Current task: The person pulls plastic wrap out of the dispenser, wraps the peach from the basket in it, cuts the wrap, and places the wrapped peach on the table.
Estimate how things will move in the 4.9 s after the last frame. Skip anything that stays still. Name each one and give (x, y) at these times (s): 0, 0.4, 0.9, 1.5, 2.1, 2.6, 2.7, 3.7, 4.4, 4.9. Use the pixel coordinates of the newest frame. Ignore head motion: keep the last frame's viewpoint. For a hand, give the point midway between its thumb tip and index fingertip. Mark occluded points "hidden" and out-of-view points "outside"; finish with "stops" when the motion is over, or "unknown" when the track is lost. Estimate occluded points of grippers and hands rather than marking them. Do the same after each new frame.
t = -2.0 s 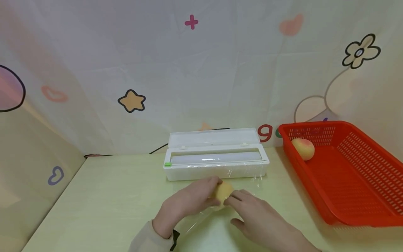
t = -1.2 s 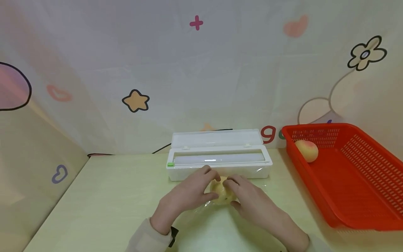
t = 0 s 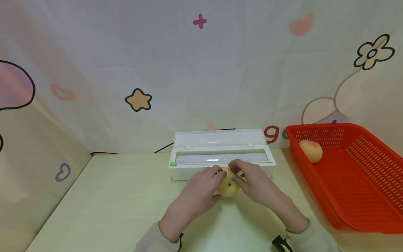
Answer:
yellow-pink peach: (228, 183) (229, 180) (227, 177) (226, 176) (226, 174) (226, 172) (226, 172) (219, 169) (220, 166) (219, 165)
clear plastic wrap sheet: (227, 183) (227, 180) (226, 176) (229, 174) (226, 173) (225, 171) (225, 172) (216, 169) (210, 170) (208, 170)
left hand: (223, 182) (224, 176) (222, 172) (222, 171) (221, 170) (221, 168) (221, 167) (216, 164) (193, 171) (187, 169)
right hand: (229, 171) (231, 169) (245, 166) (254, 161) (254, 169) (244, 161) (238, 169) (220, 172) (220, 167) (219, 165)

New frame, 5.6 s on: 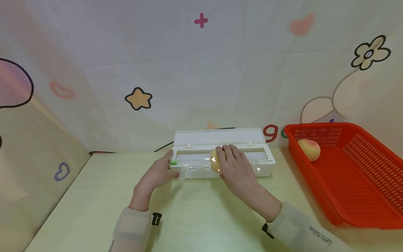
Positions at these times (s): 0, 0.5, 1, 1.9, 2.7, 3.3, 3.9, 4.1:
yellow-pink peach: (220, 162) (220, 160) (219, 155) (220, 148) (221, 146) (222, 146) (226, 161) (228, 175)
clear plastic wrap sheet: (208, 167) (208, 163) (207, 161) (206, 154) (206, 152) (207, 153) (208, 167) (208, 181)
right hand: (220, 162) (221, 157) (220, 155) (219, 147) (220, 145) (222, 147) (226, 160) (226, 174)

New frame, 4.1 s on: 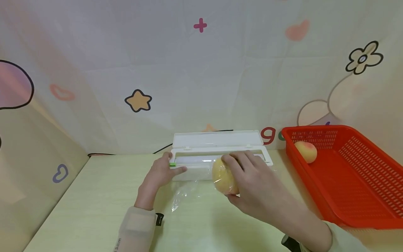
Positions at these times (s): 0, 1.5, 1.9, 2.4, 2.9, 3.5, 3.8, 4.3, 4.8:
yellow-pink peach: (227, 176) (222, 196) (223, 193) (222, 187) (221, 183) (221, 178) (220, 175) (218, 171) (218, 167)
clear plastic wrap sheet: (207, 182) (207, 192) (208, 191) (210, 188) (209, 185) (208, 182) (208, 179) (206, 171) (206, 169)
right hand: (225, 175) (219, 192) (220, 186) (221, 182) (218, 181) (216, 183) (217, 176) (217, 169) (220, 162)

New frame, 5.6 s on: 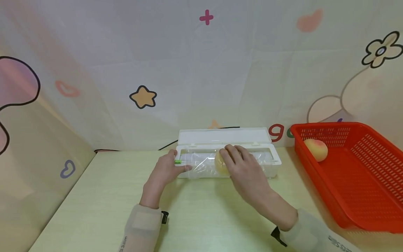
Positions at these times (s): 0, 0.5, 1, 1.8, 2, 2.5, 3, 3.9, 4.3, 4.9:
yellow-pink peach: (224, 162) (225, 156) (225, 153) (230, 150) (232, 151) (234, 155) (236, 162) (234, 198) (232, 203) (230, 200)
clear plastic wrap sheet: (211, 163) (212, 154) (211, 151) (214, 146) (215, 147) (215, 153) (217, 161) (216, 192) (216, 197) (216, 193)
right hand: (227, 156) (227, 153) (228, 150) (231, 146) (232, 148) (235, 150) (236, 159) (232, 195) (231, 201) (230, 198)

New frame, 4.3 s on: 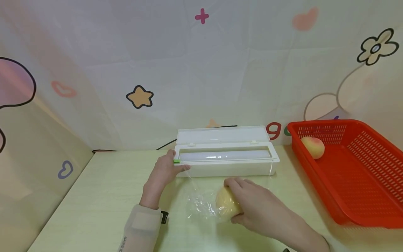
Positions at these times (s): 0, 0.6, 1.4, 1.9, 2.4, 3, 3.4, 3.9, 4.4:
yellow-pink peach: (229, 202) (228, 198) (226, 193) (225, 190) (223, 184) (222, 182) (222, 182) (224, 185) (223, 178)
clear plastic wrap sheet: (213, 196) (214, 192) (213, 189) (213, 188) (211, 184) (210, 182) (210, 182) (212, 183) (210, 179)
right hand: (228, 199) (227, 197) (228, 189) (225, 182) (223, 184) (223, 182) (223, 177) (224, 181) (225, 176)

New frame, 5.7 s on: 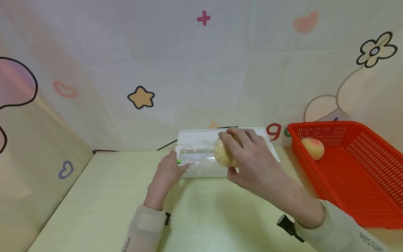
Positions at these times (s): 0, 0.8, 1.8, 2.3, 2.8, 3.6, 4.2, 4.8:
yellow-pink peach: (227, 152) (230, 150) (233, 186) (229, 202) (226, 201) (229, 201) (232, 204) (232, 204)
clear plastic wrap sheet: (211, 153) (213, 151) (214, 184) (213, 195) (212, 195) (214, 197) stops
right hand: (225, 151) (229, 147) (231, 181) (228, 196) (225, 196) (221, 189) (194, 164) (187, 165)

